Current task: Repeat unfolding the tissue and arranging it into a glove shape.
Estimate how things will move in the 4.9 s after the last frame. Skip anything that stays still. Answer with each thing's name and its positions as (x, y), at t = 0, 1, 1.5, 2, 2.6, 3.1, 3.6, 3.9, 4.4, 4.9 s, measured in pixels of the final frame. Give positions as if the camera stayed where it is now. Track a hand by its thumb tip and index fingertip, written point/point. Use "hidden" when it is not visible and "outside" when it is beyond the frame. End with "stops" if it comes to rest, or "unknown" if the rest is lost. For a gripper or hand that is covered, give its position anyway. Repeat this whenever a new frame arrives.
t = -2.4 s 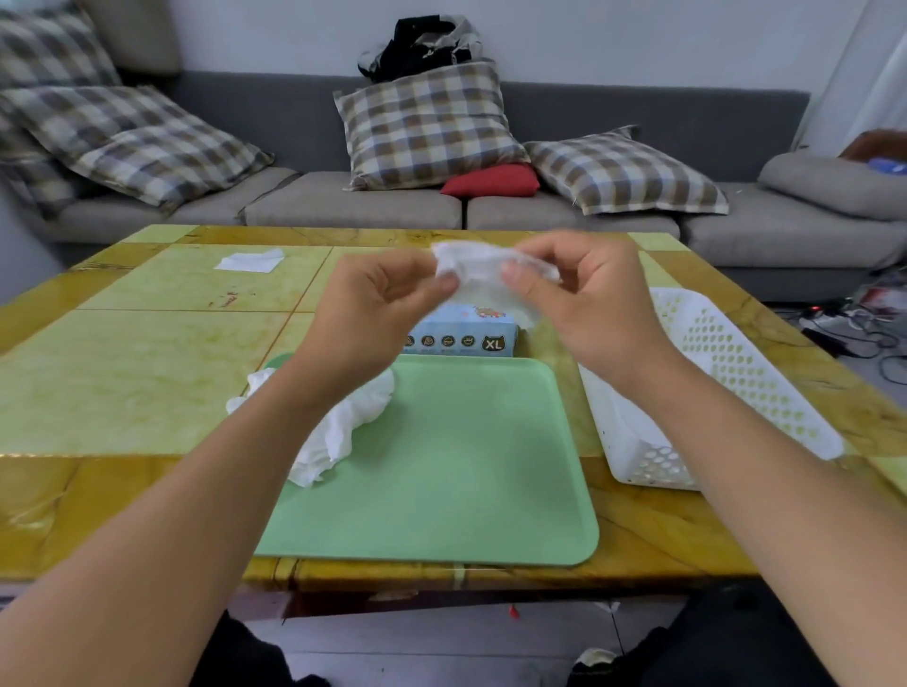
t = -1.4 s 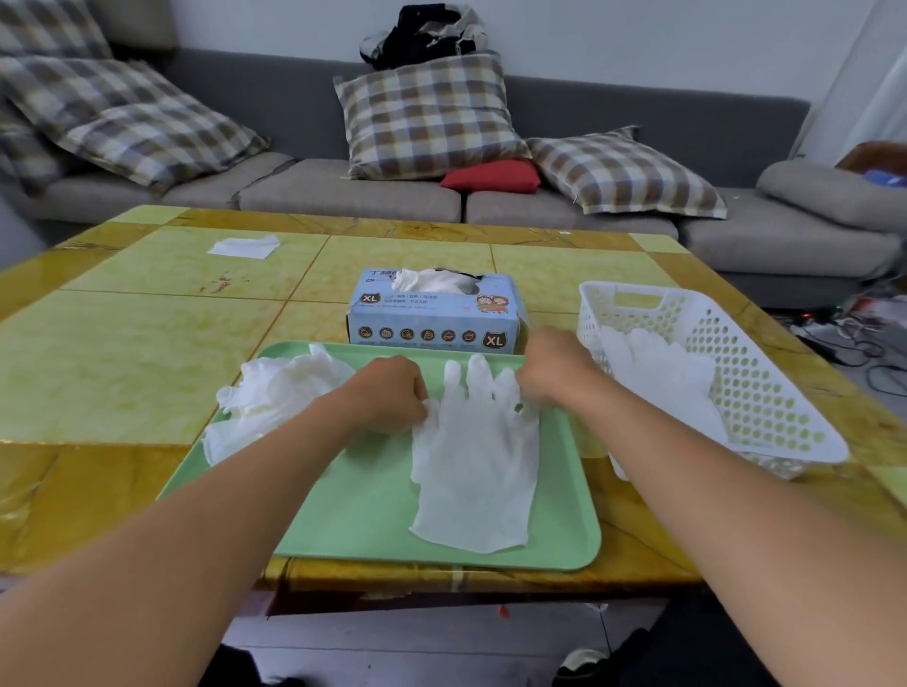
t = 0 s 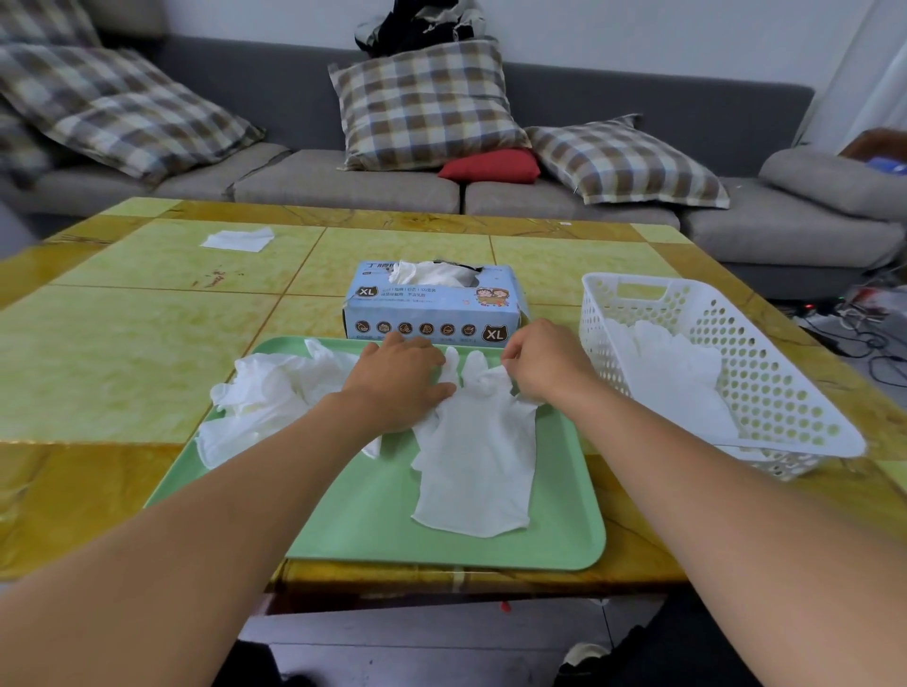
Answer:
white glove-shaped tissue: (476, 450) (470, 456) (474, 497) stops
white glove-shaped tissue: hidden hidden (338, 395) (406, 330) (432, 332) (488, 349) (511, 356) (491, 385) (483, 383) (503, 264)
left hand: (455, 381)/(443, 356) (449, 395)/(450, 352) (312, 414)/(332, 372) (332, 376)/(328, 308) (426, 279)/(457, 289) (455, 273)/(496, 321) (484, 328)/(506, 320) (483, 291)/(485, 305) (456, 315)/(467, 326) (466, 281)/(474, 285)
right hand: (518, 367)/(510, 367) (495, 359)/(508, 343) (361, 409)/(354, 406) (444, 288)/(411, 288) (438, 325)/(453, 271) (523, 245)/(500, 259) (525, 263)/(506, 274) (521, 279)/(491, 285) (499, 327)/(479, 330) (505, 292)/(526, 314)

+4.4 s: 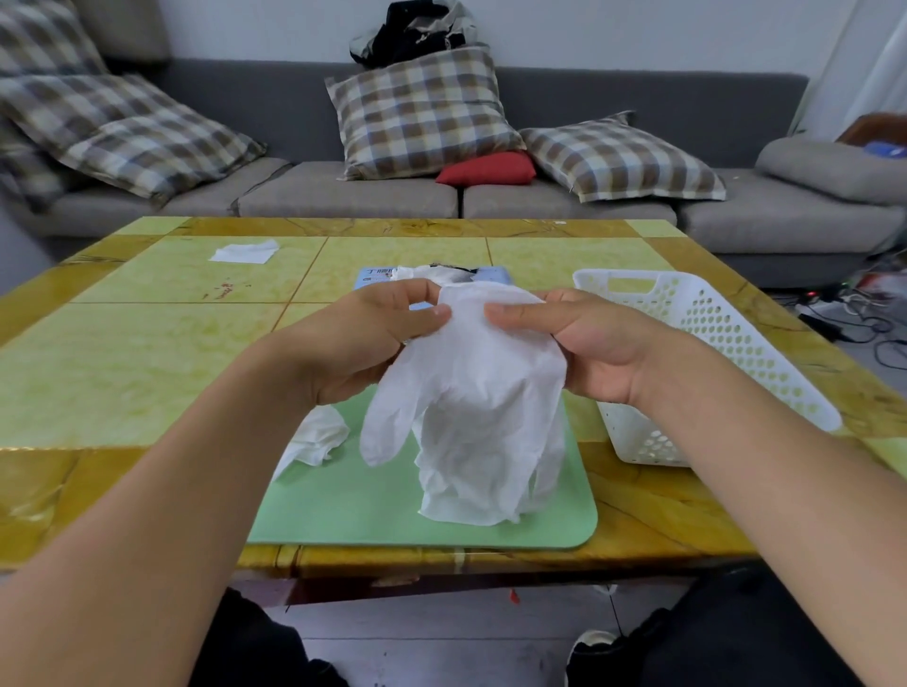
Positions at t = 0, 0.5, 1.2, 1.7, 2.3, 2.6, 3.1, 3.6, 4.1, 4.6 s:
white glove-shaped tissue: (465, 482) (465, 482) (465, 482) (465, 482) (468, 392) (467, 363) (438, 344) (437, 344) (527, 323) (708, 275)
white glove-shaped tissue: (475, 375) (487, 264) (470, 406) (470, 439) (470, 381) (468, 358) (443, 339) (442, 339) (513, 319) (658, 273)
left hand: (448, 314)/(459, 324) (455, 281)/(463, 285) (428, 452)/(437, 443) (439, 507)/(451, 475) (475, 417)/(464, 365) (436, 247)/(457, 263) (423, 243)/(442, 253) (431, 226)/(445, 246) (522, 215)/(516, 241) (689, 141)/(694, 144)
right hand: (488, 322)/(471, 327) (492, 290)/(510, 309) (500, 480)/(482, 470) (502, 525)/(491, 498) (490, 365)/(490, 365) (501, 205)/(443, 258) (469, 258)/(466, 251) (469, 275)/(457, 262) (543, 218)/(551, 199) (728, 174)/(678, 210)

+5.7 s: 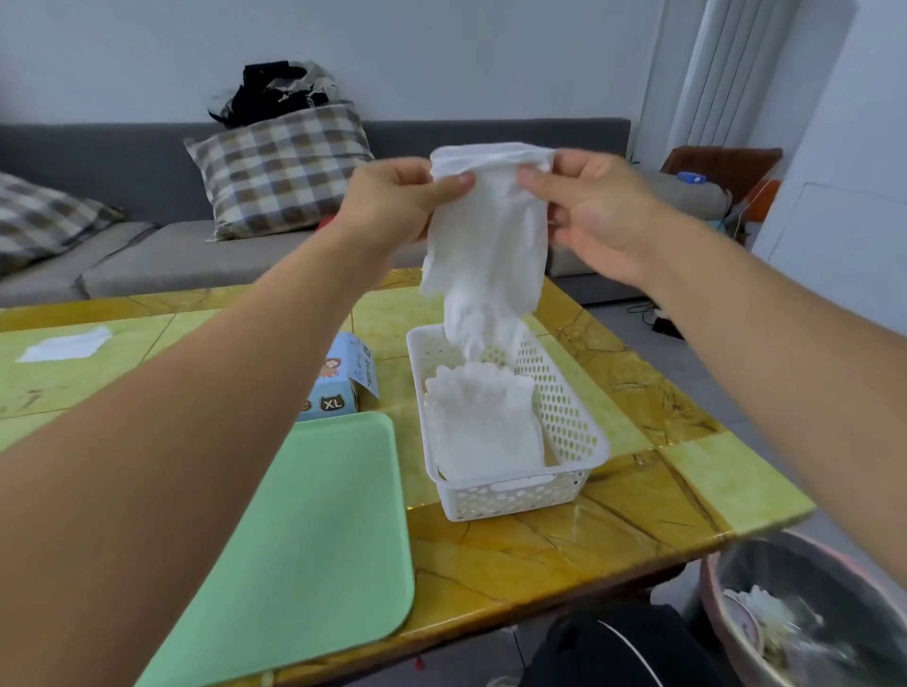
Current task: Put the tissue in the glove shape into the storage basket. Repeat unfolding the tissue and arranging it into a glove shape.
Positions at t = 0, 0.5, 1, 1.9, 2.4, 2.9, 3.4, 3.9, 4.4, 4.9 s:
white glove-shaped tissue: (486, 248) (493, 408) (484, 425) stops
white glove-shaped tissue: (486, 244) (492, 401) (485, 422) stops
white glove-shaped tissue: hidden hidden hidden hidden hidden hidden (126, 525) (148, 504) (154, 490) (216, 449)
crumpled white tissue pile: (54, 544) (54, 544) (54, 544) (54, 544) (54, 544) (54, 544) (103, 586) (101, 568) (80, 577) (62, 539)
left hand: (468, 190)/(457, 201) (474, 455)/(475, 445) (484, 446)/(488, 450) (488, 471)/(466, 417) (472, 429)/(458, 399) (72, 490)/(69, 448) (105, 589)/(141, 471) (146, 498)/(132, 438) (159, 502)/(169, 471) (47, 495)/(85, 487)
right hand: (520, 185)/(509, 182) (521, 444)/(511, 445) (501, 409)/(492, 414) (497, 484)/(454, 375) (471, 432)/(446, 363) (90, 596)/(64, 500) (162, 552)/(167, 503) (172, 481)/(165, 493) (161, 472)/(151, 486) (238, 425)/(222, 429)

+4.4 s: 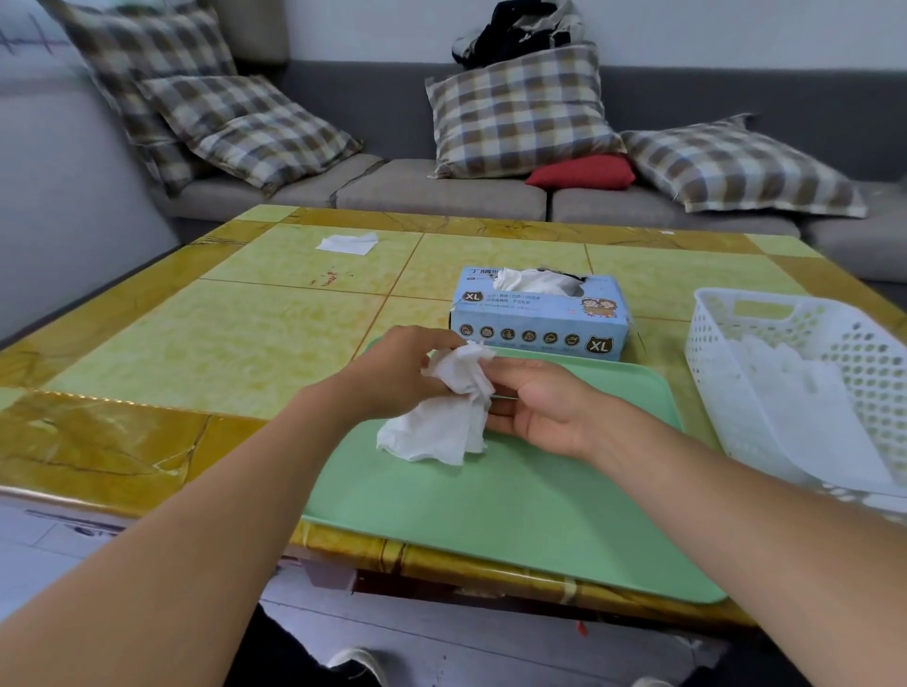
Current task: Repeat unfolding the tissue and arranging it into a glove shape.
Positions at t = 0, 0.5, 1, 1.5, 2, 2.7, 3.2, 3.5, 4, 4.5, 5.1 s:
white glove-shaped tissue: (462, 375) (509, 356) (546, 396) (554, 385) (622, 369) (599, 415) (677, 236) (588, 429) (584, 482) (574, 473) (576, 470)
crumpled white tissue pile: (429, 428) (403, 391) (417, 387) stops
left hand: (467, 388)/(473, 363) (378, 353)/(402, 356) (510, 406)/(485, 290) (534, 372)/(513, 365) (593, 341)/(572, 269) (583, 337)/(578, 337) (610, 245)/(613, 235) (535, 467)/(553, 461) (561, 440)/(552, 442) (546, 431)/(544, 367) (550, 426)/(543, 380)
right hand: (471, 361)/(460, 371) (533, 338)/(516, 339) (538, 332)/(511, 357) (590, 370)/(574, 326) (588, 297)/(575, 264) (610, 347)/(580, 353) (655, 251)/(653, 232) (597, 483)/(620, 480) (574, 429)/(587, 441) (600, 407)/(615, 365) (635, 388)/(633, 379)

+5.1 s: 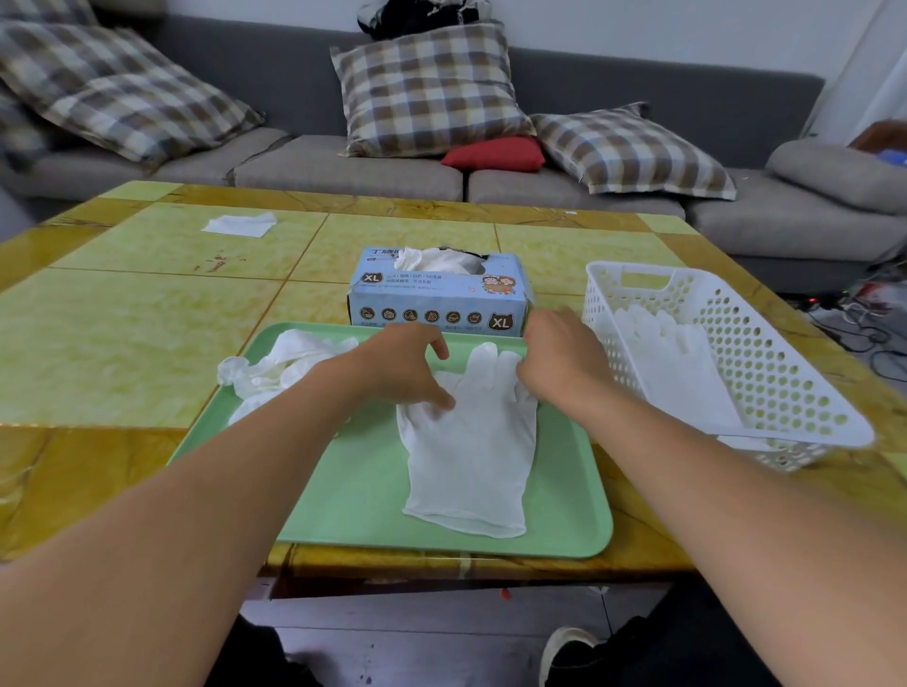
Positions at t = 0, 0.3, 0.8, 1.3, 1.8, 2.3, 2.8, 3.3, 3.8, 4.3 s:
white glove-shaped tissue: (472, 446) (469, 454) (466, 445) (473, 455) (462, 467) stops
white glove-shaped tissue: hidden hidden hidden hidden hidden (334, 376) (339, 370) (366, 367) (440, 320) (438, 319)
crumpled white tissue pile: (281, 368) (281, 368) (281, 368) (281, 368) (281, 368) (260, 417) (280, 422) (267, 415) (299, 420) (299, 420)
left hand: (452, 405)/(445, 360) (441, 426)/(437, 353) (457, 424)/(451, 363) (457, 430)/(457, 363) (310, 336)/(301, 334) (309, 395)/(312, 355) (353, 376)/(335, 346) (261, 365)/(284, 357) (455, 356)/(439, 287) (401, 303)/(433, 292)
right hand: (532, 361)/(529, 353) (440, 375)/(456, 361) (520, 385)/(525, 372) (474, 394)/(472, 381) (307, 353)/(313, 324) (364, 377)/(369, 372) (345, 351)/(339, 357) (412, 313)/(405, 292) (464, 261)/(463, 238) (485, 285)/(475, 283)

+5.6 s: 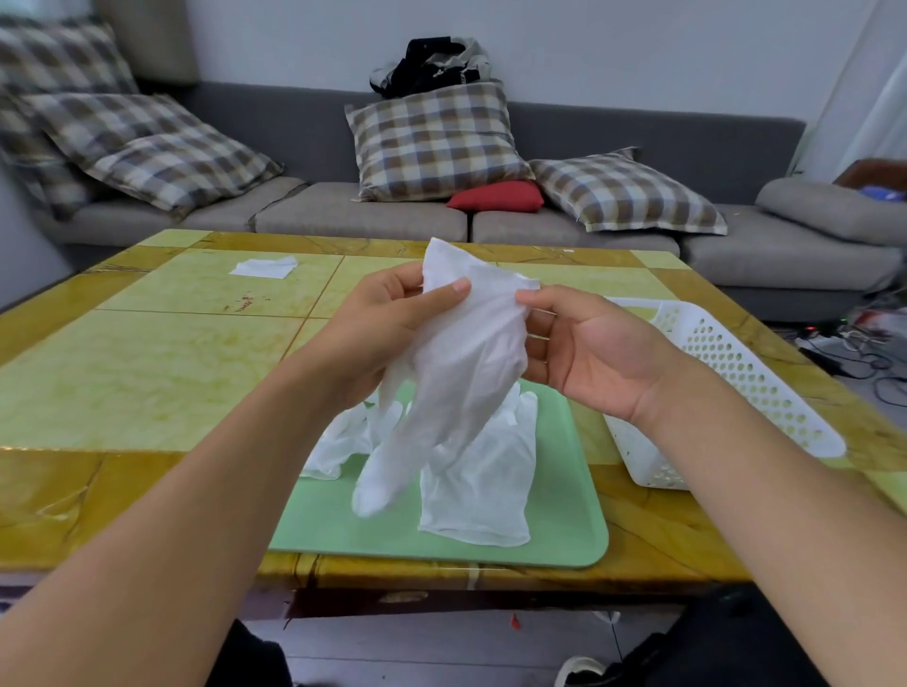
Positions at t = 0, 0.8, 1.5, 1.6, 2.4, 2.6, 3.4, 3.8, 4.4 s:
white glove-shaped tissue: (453, 365) (480, 411) (488, 368) (482, 402) (476, 460) (475, 463) (473, 462) (481, 463) (473, 465)
left hand: (466, 290)/(473, 294) (469, 336)/(465, 349) (463, 397)/(467, 390) (444, 435)/(451, 429) (431, 489)/(451, 478) (441, 425)/(434, 394) (416, 423)/(415, 400) (464, 456)/(453, 419) (457, 421)/(443, 412)
right hand: (512, 298)/(490, 297) (498, 355)/(484, 352) (499, 403)/(510, 404) (502, 435)/(508, 436) (536, 515)/(519, 514) (513, 414)/(491, 396) (509, 406)/(484, 389) (505, 399)/(488, 385) (480, 403)/(489, 378)

